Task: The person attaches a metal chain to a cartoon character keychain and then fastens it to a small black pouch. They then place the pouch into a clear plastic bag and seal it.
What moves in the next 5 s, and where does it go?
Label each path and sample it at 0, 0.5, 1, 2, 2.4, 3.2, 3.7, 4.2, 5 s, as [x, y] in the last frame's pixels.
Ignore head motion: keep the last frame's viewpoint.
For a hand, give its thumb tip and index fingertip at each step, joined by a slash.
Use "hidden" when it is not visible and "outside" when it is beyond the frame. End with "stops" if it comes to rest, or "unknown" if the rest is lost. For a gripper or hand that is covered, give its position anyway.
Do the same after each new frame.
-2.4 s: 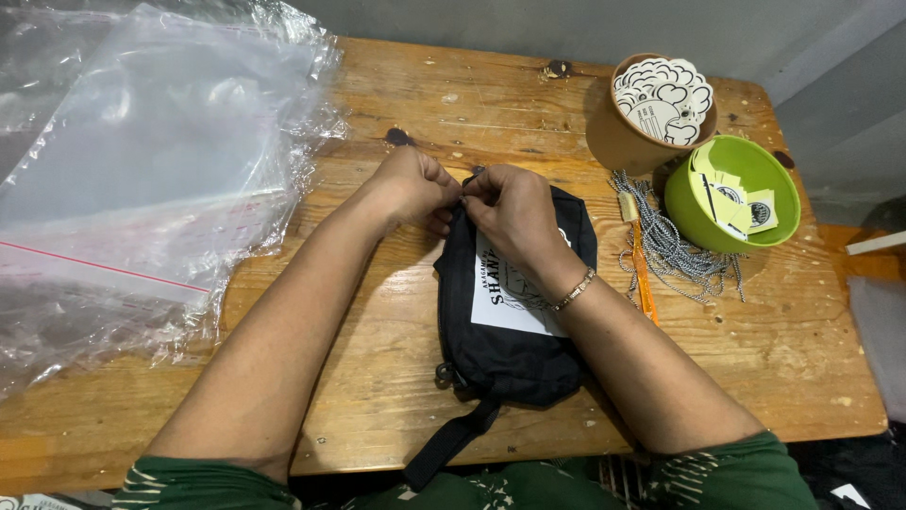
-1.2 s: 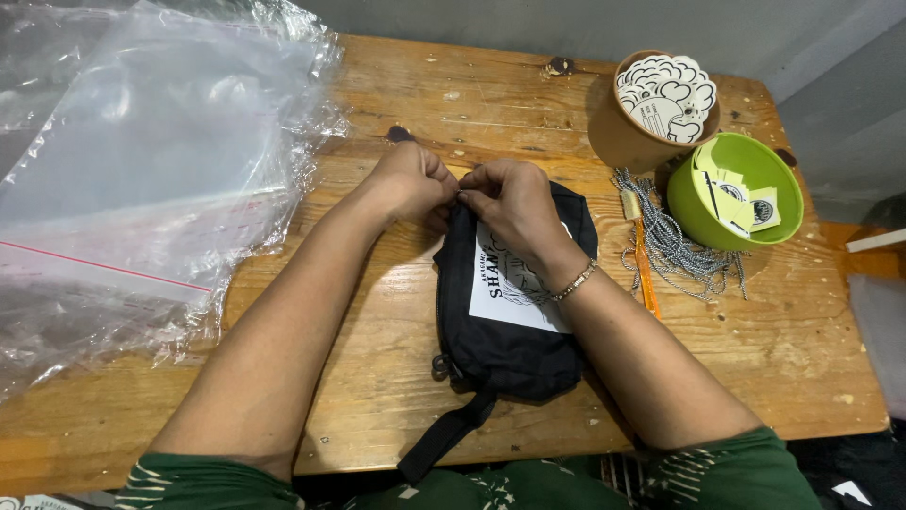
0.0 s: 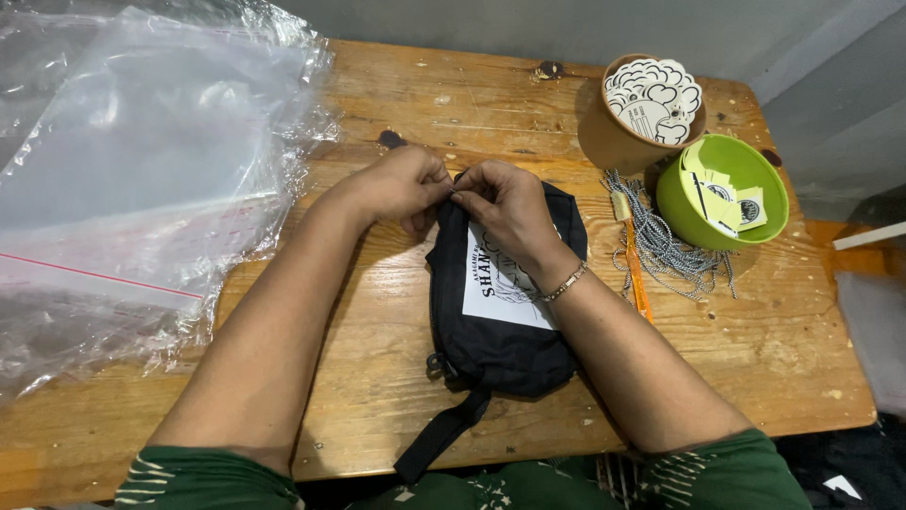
left hand: [453, 193]/[447, 206] [443, 195]/[443, 203] [449, 192]/[439, 198] [454, 183]/[450, 197] [455, 201]/[458, 189] [451, 179]/[450, 195] [454, 181]/[456, 196] [456, 187]/[456, 187] [456, 190]/[455, 186]

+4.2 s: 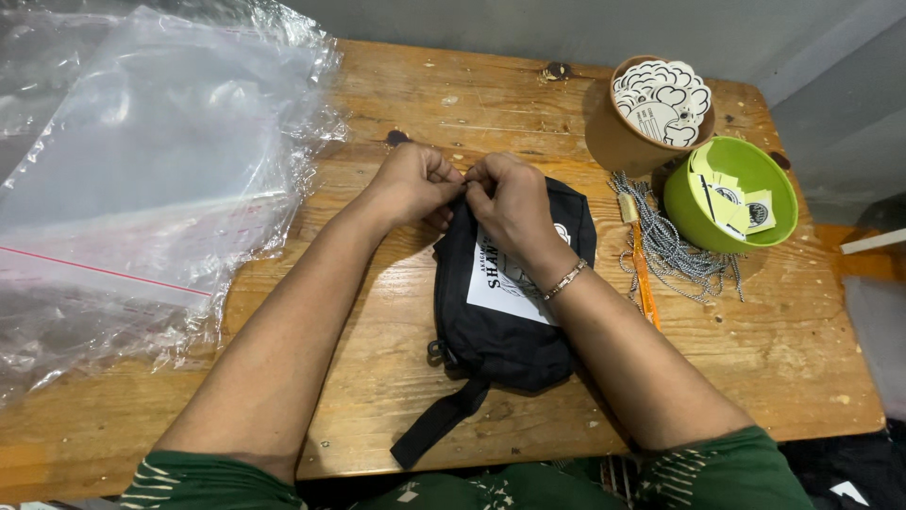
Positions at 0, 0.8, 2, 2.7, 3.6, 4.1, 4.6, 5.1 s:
left hand: [464, 188]/[463, 187] [463, 191]/[462, 187] [461, 189]/[453, 202] [455, 159]/[452, 179] [462, 181]/[456, 192] [465, 175]/[464, 183] [466, 184]/[467, 185] [470, 173]/[466, 180]
right hand: [474, 185]/[468, 178] [471, 183]/[472, 185] [462, 192]/[466, 184] [503, 168]/[496, 177] [472, 194]/[473, 188] [484, 187]/[482, 176] [487, 176]/[481, 167] [479, 174]/[476, 171]

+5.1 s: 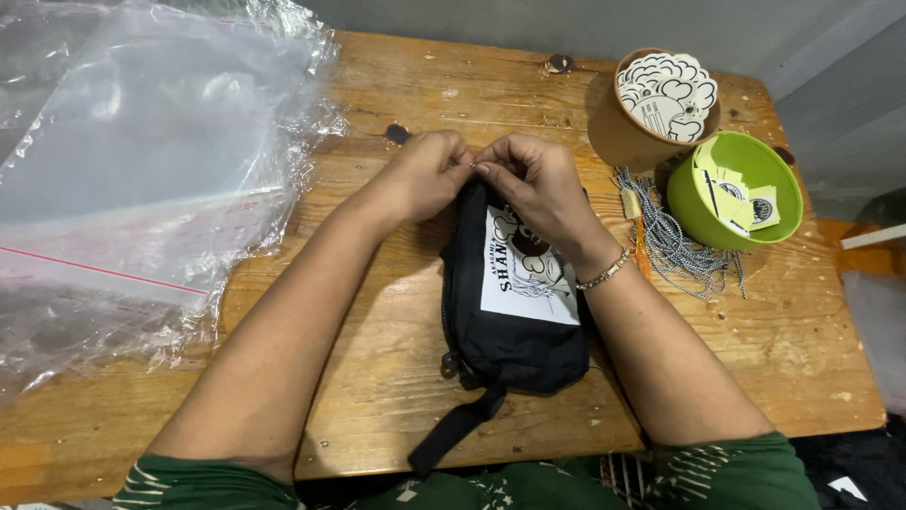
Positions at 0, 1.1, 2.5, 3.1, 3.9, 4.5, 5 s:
cartoon skull keychain with metal chain: [529, 235] hidden hidden hidden hidden [506, 224] [520, 219]
left hand: [470, 169]/[465, 176] [464, 174]/[464, 170] [455, 186]/[452, 189] [457, 182]/[455, 185] [449, 166]/[445, 192] [474, 154]/[474, 169] [492, 197]/[502, 173]
right hand: [479, 170]/[476, 167] [473, 178]/[472, 171] [460, 187]/[462, 179] [459, 187]/[458, 172] [458, 190]/[461, 174] [500, 165]/[498, 175] [520, 119]/[495, 145]

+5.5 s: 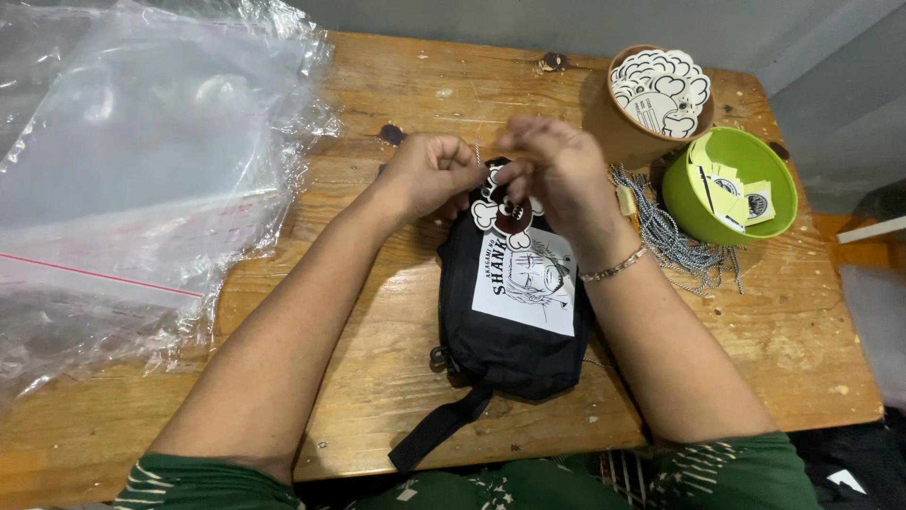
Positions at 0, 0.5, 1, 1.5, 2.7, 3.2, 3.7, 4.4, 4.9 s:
left hand: [489, 176]/[479, 175] [483, 162]/[477, 160] [460, 144]/[459, 131] [463, 140]/[461, 128] [479, 168]/[474, 160] [468, 196]/[489, 164] [471, 156]/[476, 160] [463, 148]/[462, 159] [468, 144]/[473, 159]
right hand: [516, 129]/[512, 123] [476, 165]/[479, 142] [482, 173]/[482, 163] [501, 153]/[492, 143] [487, 161]/[487, 161] [480, 177]/[478, 169] [474, 172]/[476, 170] [469, 184]/[473, 181] [484, 166]/[493, 166]

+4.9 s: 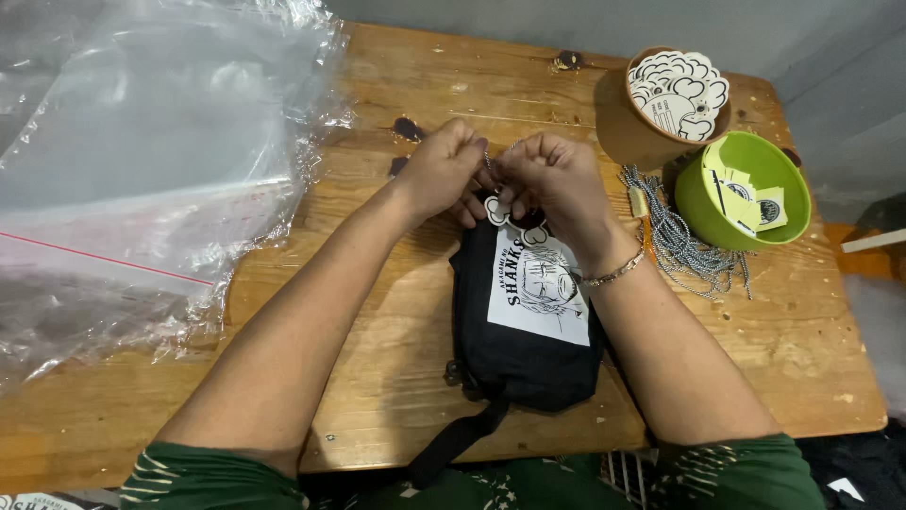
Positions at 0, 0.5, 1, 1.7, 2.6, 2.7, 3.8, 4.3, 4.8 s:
black pouch with white printed patch: [528, 297] [528, 296] [528, 296] [530, 299] [536, 303] [535, 302] [513, 293] [482, 308] [459, 256]
cartoon skull keychain with metal chain: [521, 214] [523, 212] [524, 212] [513, 214] [526, 219] [526, 219] [500, 227] [498, 241] [510, 226]
left hand: [483, 140]/[487, 155] [492, 149]/[497, 154] [490, 168]/[485, 171] [490, 165]/[490, 169] [491, 171]/[483, 177] [491, 174]/[483, 178] [487, 281]/[467, 203] [508, 284]/[485, 197] [531, 346]/[504, 247]
right hand: [500, 162]/[508, 162] [490, 168]/[496, 167] [501, 165]/[505, 166] [493, 165]/[485, 163] [503, 196]/[501, 191] [505, 204]/[504, 196] [522, 218]/[540, 169] [531, 241]/[529, 206] [546, 229]/[548, 170]

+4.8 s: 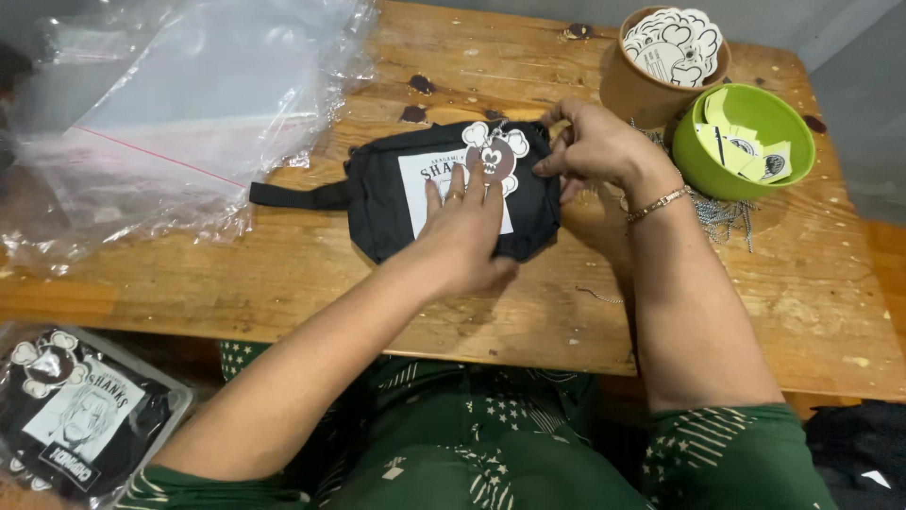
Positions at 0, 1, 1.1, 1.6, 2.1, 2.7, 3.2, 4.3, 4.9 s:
black pouch with white printed patch: [453, 191] [481, 236] [482, 240] [468, 191] [448, 207] [519, 187] [507, 185] stops
cartoon skull keychain with metal chain: [494, 157] [519, 208] [517, 211] [535, 174] [520, 231] [549, 213] stops
clear plastic bag with red seal strip: [212, 82] [212, 82] [212, 82] [212, 82] [212, 82] [212, 82] [221, 92] [414, 101] [432, 117]
left hand: [511, 272]/[492, 183] [447, 171]/[421, 143] [447, 174]/[427, 139] [370, 120]/[374, 129] [373, 138]/[396, 118] [320, 128]/[310, 105] [279, 130]/[262, 144] [424, 65]/[417, 86] [430, 144]/[433, 138]
right hand: [536, 174]/[545, 126] [526, 225]/[527, 184] [524, 233]/[527, 190] [536, 182]/[514, 149] [494, 212]/[470, 150] [538, 161]/[564, 124] [519, 138]/[537, 99] [443, 164]/[452, 127] [480, 150]/[485, 136]

